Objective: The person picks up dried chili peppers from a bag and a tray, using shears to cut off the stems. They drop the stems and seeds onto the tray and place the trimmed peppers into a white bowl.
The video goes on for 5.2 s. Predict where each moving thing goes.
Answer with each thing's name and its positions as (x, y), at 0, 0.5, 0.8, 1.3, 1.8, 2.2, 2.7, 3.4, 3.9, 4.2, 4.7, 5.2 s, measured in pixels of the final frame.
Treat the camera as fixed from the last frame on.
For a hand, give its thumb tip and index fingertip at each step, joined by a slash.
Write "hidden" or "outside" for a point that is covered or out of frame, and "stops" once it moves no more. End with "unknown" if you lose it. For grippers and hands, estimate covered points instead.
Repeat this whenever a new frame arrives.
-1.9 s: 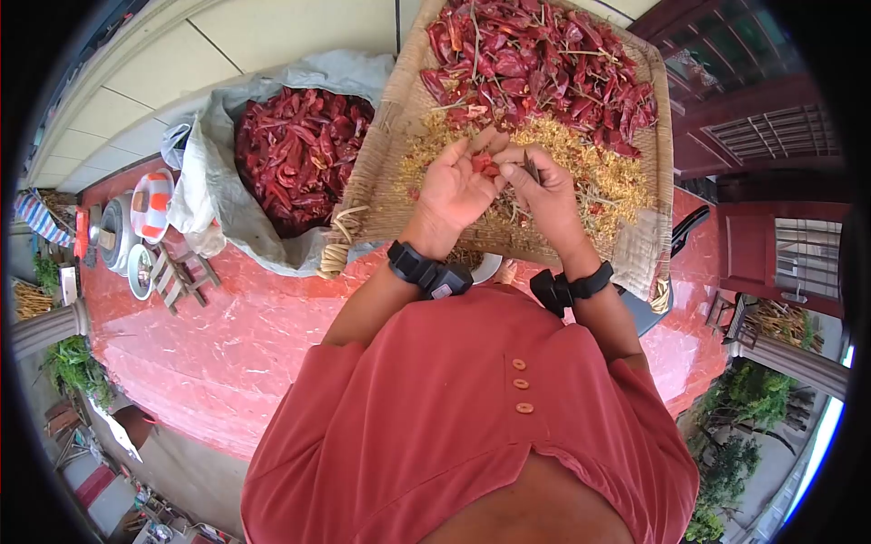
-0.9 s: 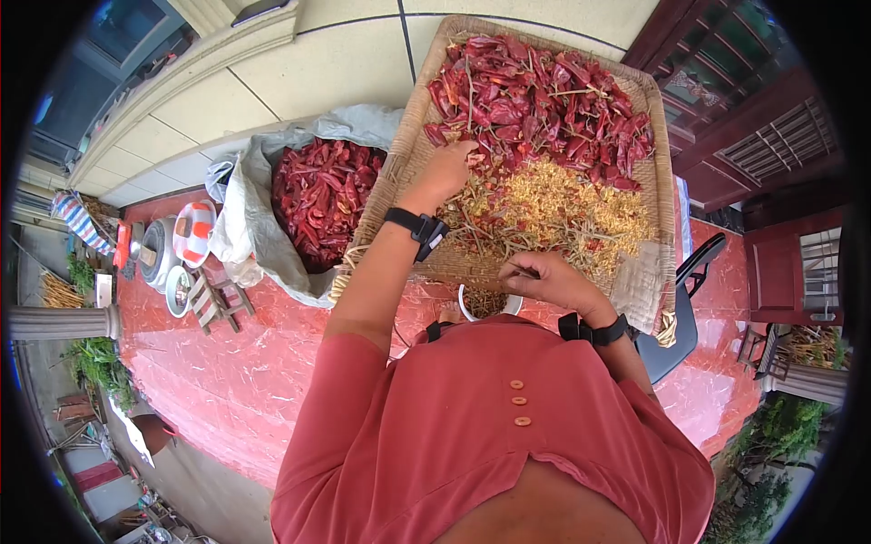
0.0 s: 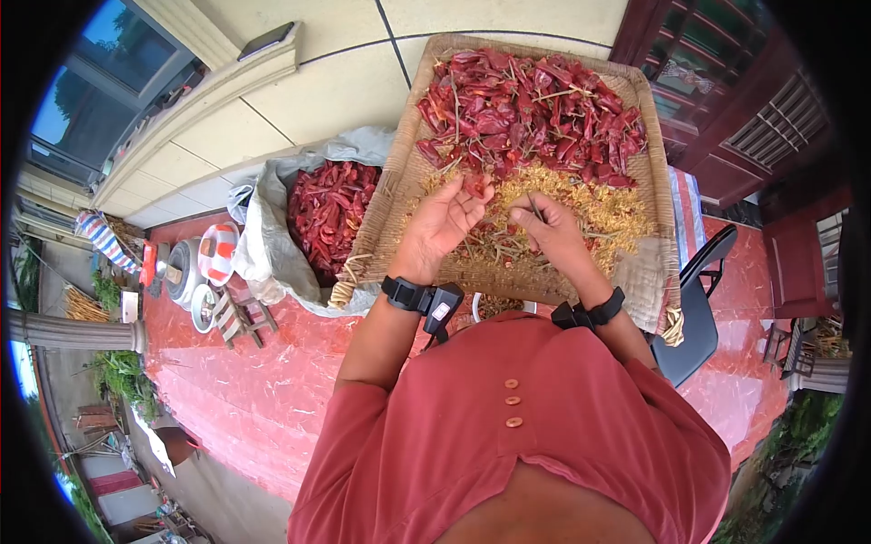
small metal shears: (536, 209) (545, 223) (552, 209) (538, 215) (534, 195) (518, 188) (528, 187) (532, 189) (535, 209) (544, 221) (548, 221) (560, 231)
short dried red chili: (476, 185) (369, 164) hidden hidden hidden hidden hidden hidden hidden hidden hidden hidden
long dried red chili: hidden hidden hidden hidden (462, 171) (484, 192) (495, 198) (462, 191) (409, 192) (343, 193) hidden hidden
left hand: (456, 174)/(469, 176) (355, 167)/(366, 159) (422, 149)/(420, 137) (433, 162)/(432, 154) (469, 182)/(463, 168) (491, 199)/(485, 187) (501, 205)/(494, 207) (472, 194)/(476, 198) (404, 182)/(396, 169) (335, 180)/(311, 184) (468, 185)/(473, 168) (509, 207)/(510, 187)
right hand: (517, 212)/(511, 212) (529, 223)/(523, 226) (533, 212)/(527, 214) (520, 218)/(518, 221) (510, 199)/(508, 193) (493, 187)/(493, 189) (502, 186)/(507, 192) (502, 179)/(502, 180) (515, 213)/(515, 211) (527, 224)/(526, 224) (535, 225)/(541, 223) (547, 235)/(555, 235)

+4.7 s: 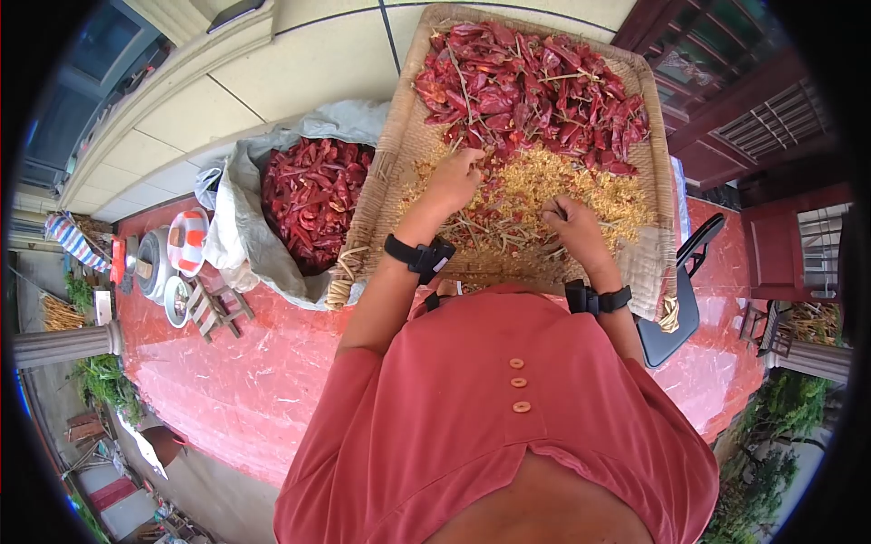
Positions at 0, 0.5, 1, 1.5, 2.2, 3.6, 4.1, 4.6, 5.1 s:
small metal shears: (559, 211) (571, 221) (569, 206) (558, 181) (532, 208) (539, 290) (559, 238) hidden hidden
broad dried red chili: hidden (522, 177) (504, 156) (498, 172) (510, 209) hidden hidden hidden hidden
large bunch of chili stems: hidden hidden hidden hidden hidden (512, 232) (529, 242) (518, 242) (498, 232)
left hand: (474, 170)/(480, 151) (512, 191)/(512, 170) (504, 158)/(495, 162) (509, 176)/(512, 168) (519, 208)/(508, 210) (423, 214)/(414, 180) (496, 248)/(519, 227) (462, 258)/(450, 225) (461, 253)/(449, 215)
right hand: (546, 215)/(551, 212) (558, 226)/(565, 225) (555, 206)/(563, 198) (534, 178)/(531, 174) (520, 204)/(523, 196) (532, 298)/(526, 285) (560, 246)/(551, 221) (551, 271)/(556, 233) (527, 264)/(538, 207)

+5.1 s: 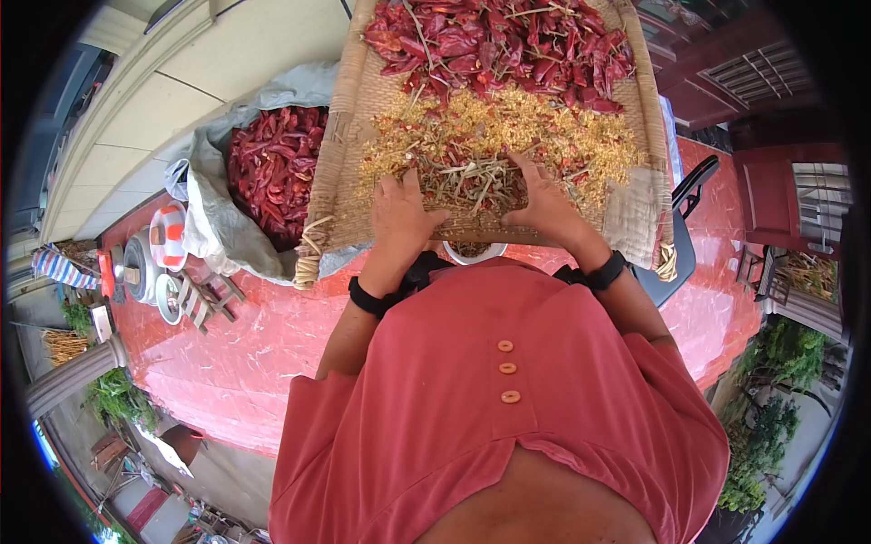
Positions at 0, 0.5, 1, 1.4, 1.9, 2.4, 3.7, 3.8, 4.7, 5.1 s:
small metal shears: hidden hidden hidden hidden (546, 229) (574, 182) (540, 166) (553, 174) (550, 270) (549, 272)
large bunch of chili stems: (471, 184) (475, 177) (506, 214) (506, 265) (489, 253) (489, 253) hidden hidden hidden hidden
small bunch of chili stems: hidden hidden hidden hidden hidden hidden (496, 178) (501, 181) (517, 244) (515, 256)
left hand: (432, 210)/(414, 170) (460, 195)/(461, 158) (498, 256)/(496, 202) (498, 303)/(503, 258) (477, 279)/(483, 256) (493, 171)/(494, 156) (451, 195)/(454, 172) (458, 206)/(459, 184) (507, 253)/(523, 226) (501, 253)/(519, 239)
right hand: (507, 216)/(514, 152) (476, 198)/(470, 146) (501, 235)/(504, 191) (504, 275)/(493, 249) (542, 245)/(539, 203) (575, 189)/(576, 172) (523, 171)/(521, 159) (534, 178)/(531, 168) (535, 245)/(523, 232) (541, 240)/(520, 236)

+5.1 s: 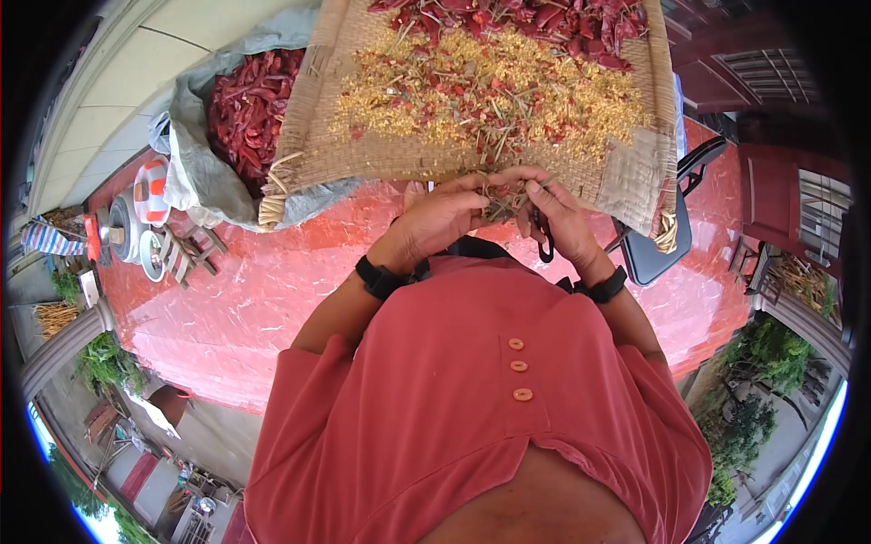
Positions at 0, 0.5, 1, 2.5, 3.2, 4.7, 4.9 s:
small metal shears: (539, 222) (532, 218) hidden (531, 41) (498, 65) (504, 191) (504, 184)
small bunch of chili stems: (501, 201) (485, 214) hidden hidden hidden hidden hidden
left hand: (485, 197)/(507, 184) (463, 190)/(497, 192) (476, 223)/(480, 199) (454, 80)/(450, 47) (474, 76)/(461, 76) (238, 97)/(234, 79) (238, 106)/(216, 90)
right hand: (531, 185)/(508, 179) (510, 222)/(502, 187) (524, 208)/(515, 179) (492, 38)/(483, 35) (481, 56)/(487, 55) (498, 204)/(496, 196) (492, 199)/(493, 194)

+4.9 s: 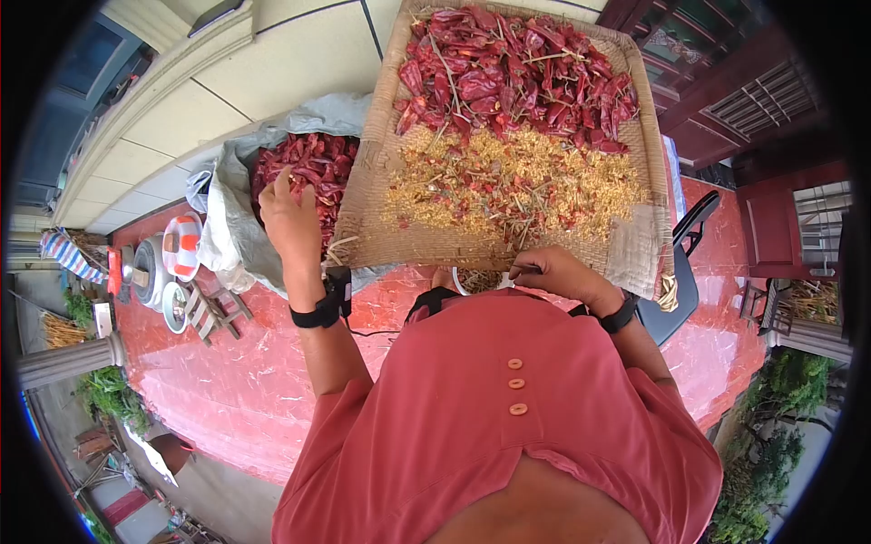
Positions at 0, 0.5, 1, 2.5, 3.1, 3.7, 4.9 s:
small metal shears: (528, 268) (533, 241) (547, 212) (558, 176) (524, 245) (531, 262) (539, 166)
orange-red dried chili: (418, 103) (430, 109) (443, 115) (481, 194) (325, 162) hidden hidden
wide dried red chili: hidden hidden hidden (416, 126) (416, 126) hidden (491, 146)
left hand: (307, 187)/(288, 168) (412, 134)/(410, 118) (449, 136)/(430, 134) (507, 206)/(507, 180) (333, 176)/(319, 141) (410, 142)/(407, 130) (488, 155)/(489, 155)
right hand: (519, 281)/(519, 276) (522, 254)/(519, 257) (530, 223)/(527, 220) (531, 167)/(528, 166) (512, 260)/(511, 255) (525, 271)/(525, 263) (510, 170)/(513, 160)

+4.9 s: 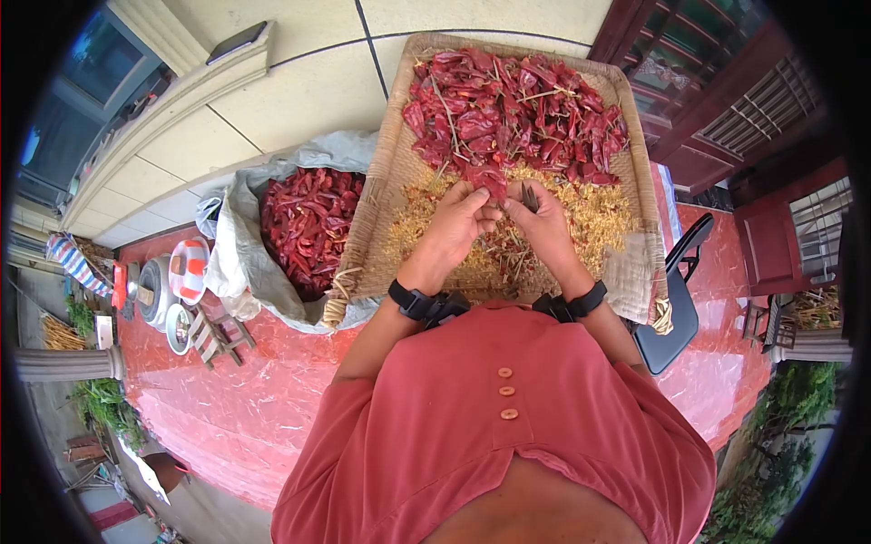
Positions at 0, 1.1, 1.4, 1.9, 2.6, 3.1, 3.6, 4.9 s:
small metal shears: (529, 200) (534, 206) (542, 202) (501, 225) (530, 257) (522, 305) (525, 301) (509, 195)
wide dried red chili: (486, 182) (480, 220) (496, 228) (487, 221) (425, 197) hidden hidden hidden
left hand: (483, 190)/(484, 191) (503, 225)/(500, 191) (514, 242)/(506, 225) (501, 223)/(495, 232) (430, 202)/(431, 192) (332, 205)/(313, 182) (475, 189)/(472, 171) (484, 221)/(468, 198)
right hand: (503, 205)/(505, 195) (515, 211)/(507, 199) (518, 210)/(508, 197) (496, 217)/(496, 212) (511, 273)/(515, 267) (517, 317)/(520, 311) (517, 308)/(524, 304) (483, 196)/(487, 201)

